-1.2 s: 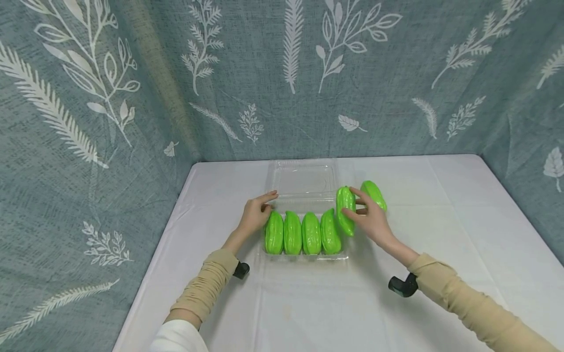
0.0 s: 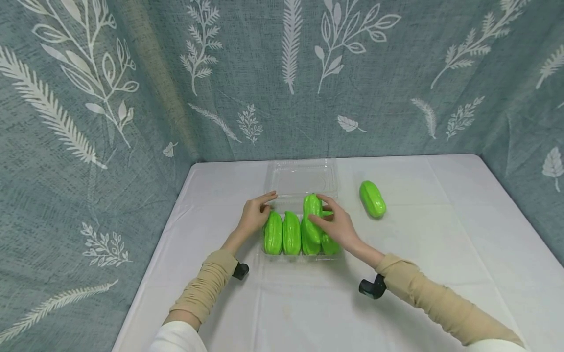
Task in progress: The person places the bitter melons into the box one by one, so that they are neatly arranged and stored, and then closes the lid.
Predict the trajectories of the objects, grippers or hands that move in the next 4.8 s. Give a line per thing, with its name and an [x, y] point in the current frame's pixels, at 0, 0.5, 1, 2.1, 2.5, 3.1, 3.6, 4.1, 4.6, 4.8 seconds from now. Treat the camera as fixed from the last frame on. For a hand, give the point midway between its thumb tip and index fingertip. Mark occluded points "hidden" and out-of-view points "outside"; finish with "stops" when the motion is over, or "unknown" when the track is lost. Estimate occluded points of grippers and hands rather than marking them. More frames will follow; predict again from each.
green bitter melon: [312, 218] [305, 217] [294, 220] [281, 226] stops
right hand: [303, 204] [295, 204] [284, 205] [271, 211] [271, 213] [272, 214] [281, 212] [298, 208] [325, 195] [333, 191]

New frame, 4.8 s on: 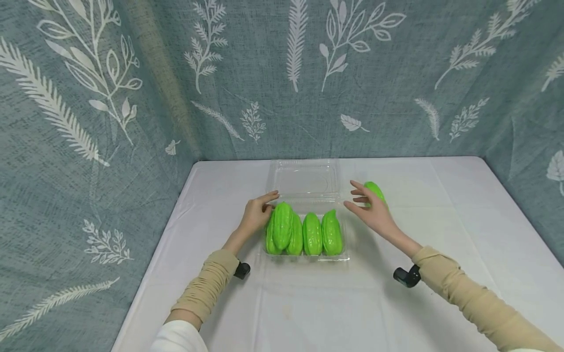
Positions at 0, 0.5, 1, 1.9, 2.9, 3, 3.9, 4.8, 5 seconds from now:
green bitter melon: [375, 195] [375, 195] [375, 195] [374, 200] [374, 201] [374, 200] [385, 188] [369, 192] [363, 194]
right hand: [336, 191] [357, 182] [367, 180] [360, 194] [361, 194] [361, 194] [373, 180] [358, 185] [352, 186]

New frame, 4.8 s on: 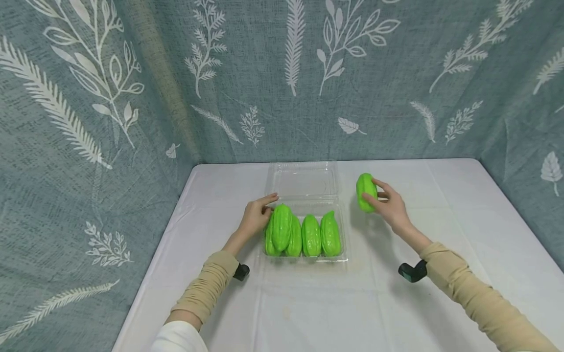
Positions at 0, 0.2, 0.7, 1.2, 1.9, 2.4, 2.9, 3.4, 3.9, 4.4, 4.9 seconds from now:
green bitter melon: [367, 193] [360, 195] [348, 199] [335, 207] [329, 214] [324, 222] [319, 227] stops
right hand: [356, 186] [350, 188] [337, 193] [325, 201] [318, 208] [312, 214] [309, 220] [309, 224] [311, 225] [313, 224] [318, 218]

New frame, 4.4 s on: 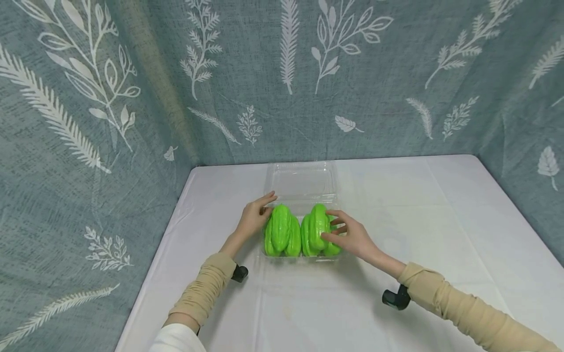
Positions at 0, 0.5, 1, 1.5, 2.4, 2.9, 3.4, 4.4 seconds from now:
clear plastic clamshell box: [302, 229] [302, 229] [302, 229] [302, 229] [303, 228] [304, 227] [305, 233] [324, 206]
left hand: [264, 201] [263, 197] [254, 192] [250, 190] [256, 191] [255, 196] [259, 207] [272, 190]
right hand: [312, 222] [317, 216] [331, 194] [337, 186] [330, 187] [335, 187] [331, 210] [352, 228]

